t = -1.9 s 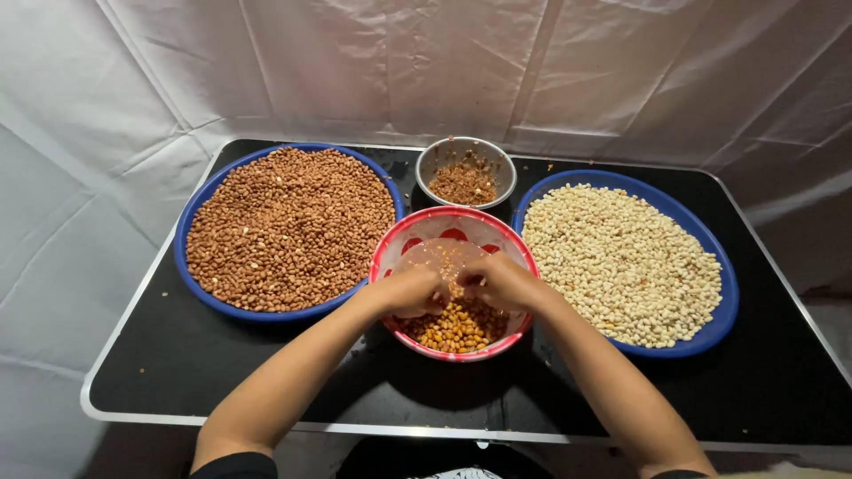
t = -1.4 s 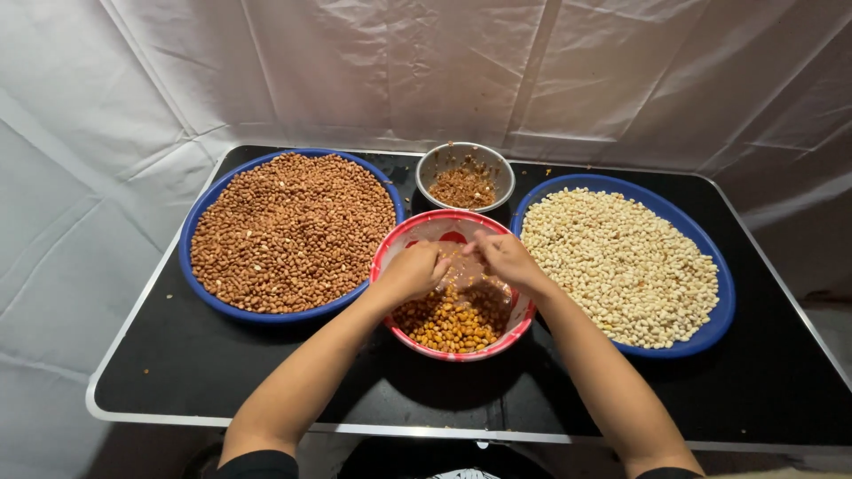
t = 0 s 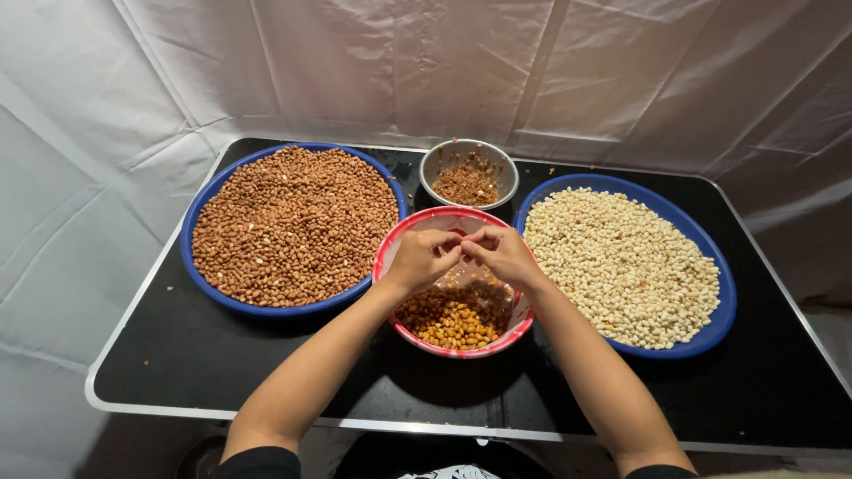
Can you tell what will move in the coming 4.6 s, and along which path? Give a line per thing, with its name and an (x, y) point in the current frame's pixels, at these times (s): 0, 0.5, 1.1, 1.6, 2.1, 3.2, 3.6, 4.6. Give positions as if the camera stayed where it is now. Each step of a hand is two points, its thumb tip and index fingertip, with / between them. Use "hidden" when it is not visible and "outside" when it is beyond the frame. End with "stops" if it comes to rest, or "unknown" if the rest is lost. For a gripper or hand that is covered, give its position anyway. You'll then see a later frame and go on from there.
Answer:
left hand: (462, 249)/(463, 239) (466, 246)/(466, 238) (460, 244)/(464, 237) (463, 244)/(464, 237) (457, 236)/(458, 239) (464, 240)/(464, 233) (464, 240)/(462, 240) (475, 128)/(471, 133)
right hand: (461, 244)/(461, 239) (463, 238)/(462, 238) (465, 237)/(463, 232) (464, 240)/(465, 230) (460, 241)/(458, 228) (463, 241)/(462, 232) (466, 239)/(461, 231) (590, 260)/(594, 249)

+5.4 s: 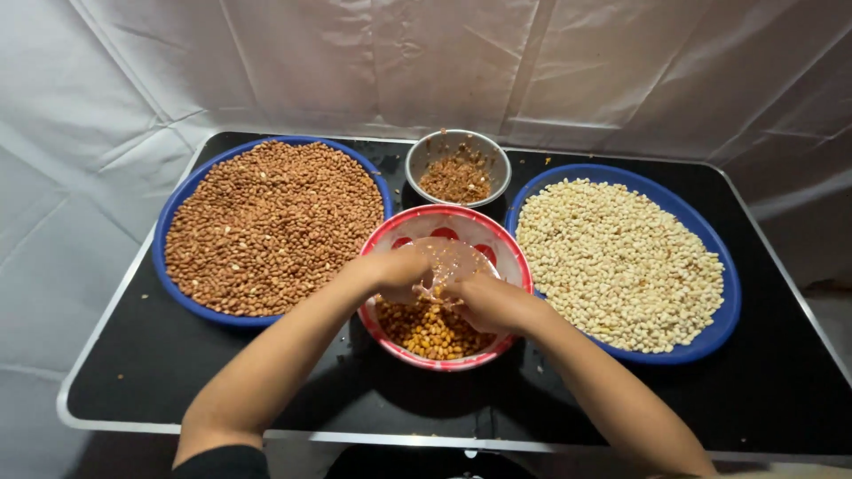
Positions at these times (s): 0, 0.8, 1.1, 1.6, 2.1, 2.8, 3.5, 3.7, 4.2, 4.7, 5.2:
left hand: (411, 298)/(424, 290) (416, 287)/(417, 274) (416, 307)/(427, 290) (406, 296)/(425, 284) (403, 311)/(425, 292) (410, 315)/(426, 283) (403, 309)/(429, 280) (415, 294)/(422, 283) (412, 322)/(423, 300) (410, 296)/(411, 288) (422, 299)/(426, 296)
right hand: (454, 310)/(445, 300) (472, 275)/(471, 273) (457, 301)/(452, 296) (475, 292)/(460, 284) (460, 306)/(434, 302) (427, 311)/(419, 306) (475, 275)/(468, 267) (584, 234)/(577, 225) (458, 338)/(449, 308) (475, 298)/(464, 288) (462, 308)/(457, 301)

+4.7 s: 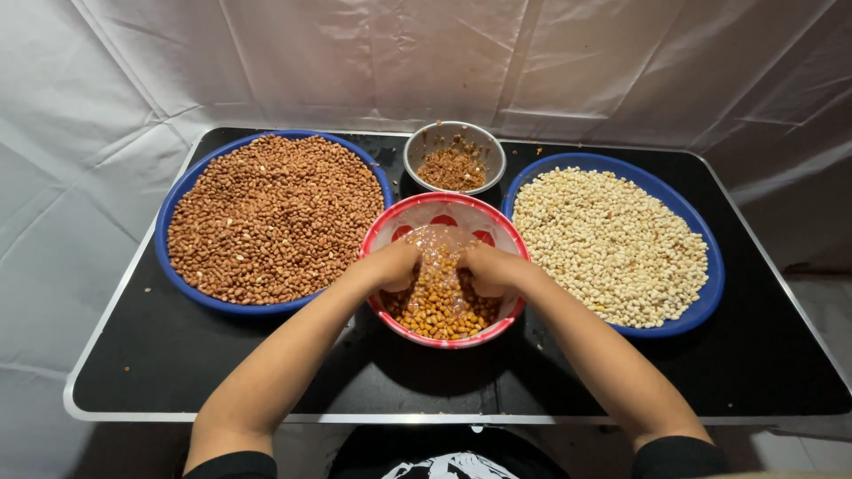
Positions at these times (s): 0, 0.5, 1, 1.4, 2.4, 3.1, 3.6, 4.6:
left hand: (409, 281)/(410, 273) (421, 284)/(425, 281) (428, 262)/(422, 262) (446, 245)/(445, 229) (427, 268)/(435, 247) (433, 262)/(444, 242) (431, 260)/(429, 258) (445, 243)/(439, 250)
right hand: (475, 283)/(464, 273) (461, 293)/(456, 287) (454, 259)/(462, 260) (459, 238)/(456, 244) (590, 233)/(606, 197) (454, 264)/(444, 247) (444, 250)/(455, 259) (446, 224)/(451, 246)

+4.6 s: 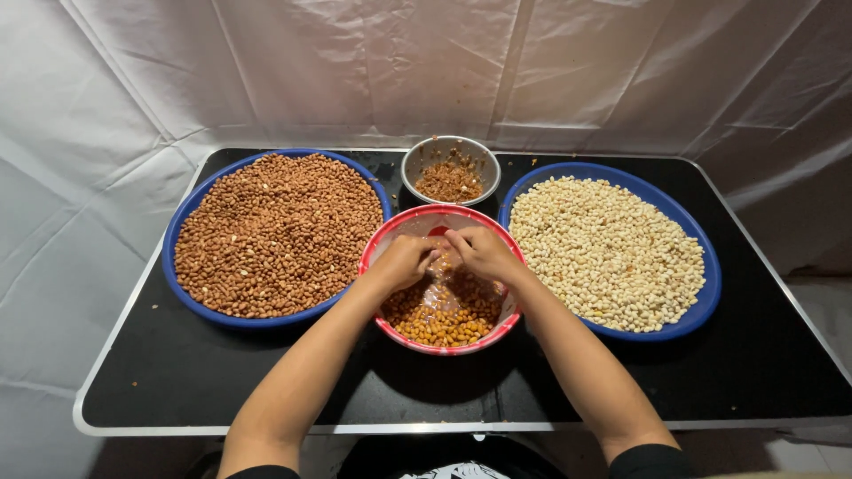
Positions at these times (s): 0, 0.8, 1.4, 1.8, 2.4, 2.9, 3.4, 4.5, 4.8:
left hand: (442, 249)/(437, 256) (440, 246)/(444, 229) (423, 284)/(424, 275) (431, 279)/(427, 271) (425, 275)/(420, 272) (430, 268)/(429, 261) (454, 253)/(458, 243) (411, 274)/(417, 265) (413, 289)/(429, 278)
right hand: (443, 231)/(448, 252) (453, 237)/(440, 221) (472, 292)/(472, 279) (466, 279)/(466, 275) (457, 266)/(456, 266) (450, 244)/(463, 268) (455, 253)/(445, 257) (469, 276)/(450, 268) (462, 288)/(441, 286)

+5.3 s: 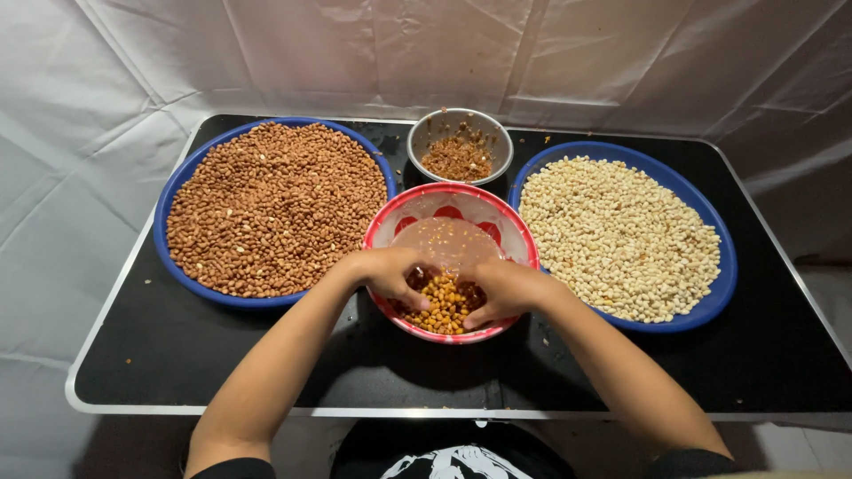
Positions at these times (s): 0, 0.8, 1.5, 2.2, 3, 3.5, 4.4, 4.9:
left hand: (426, 309)/(443, 278) (423, 287)/(435, 265) (419, 247)/(427, 238) (427, 240)/(431, 233) (447, 228)/(443, 222) (449, 235)/(445, 226) (442, 230)/(446, 228) (442, 218)/(443, 217)
right hand: (470, 328)/(455, 288) (478, 286)/(466, 261) (416, 307)/(416, 294) (466, 248)/(461, 244) (443, 231)/(440, 225) (448, 224)/(447, 228) (445, 233)/(441, 234) (446, 223)/(439, 223)

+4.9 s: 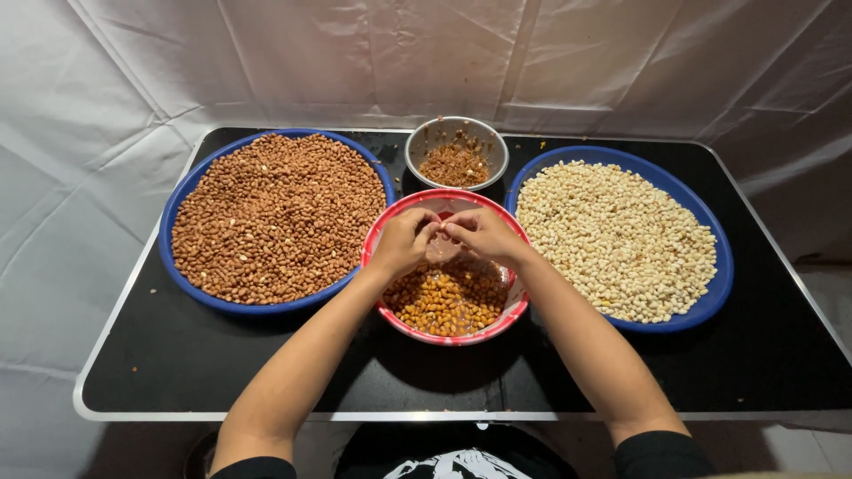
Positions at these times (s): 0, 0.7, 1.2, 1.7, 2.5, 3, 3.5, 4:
left hand: (439, 223)/(440, 221) (439, 227)/(440, 225) (430, 236)/(424, 234) (417, 309)/(424, 265) (405, 248)/(407, 244) (423, 239)/(426, 230) (440, 237)/(443, 231) (440, 224)/(445, 219)
right hand: (443, 227)/(436, 227) (442, 223)/(442, 230) (543, 186)/(540, 181) (476, 284)/(468, 243) (435, 264)/(432, 259) (446, 232)/(451, 229) (440, 231)/(449, 236) (448, 221)/(436, 227)

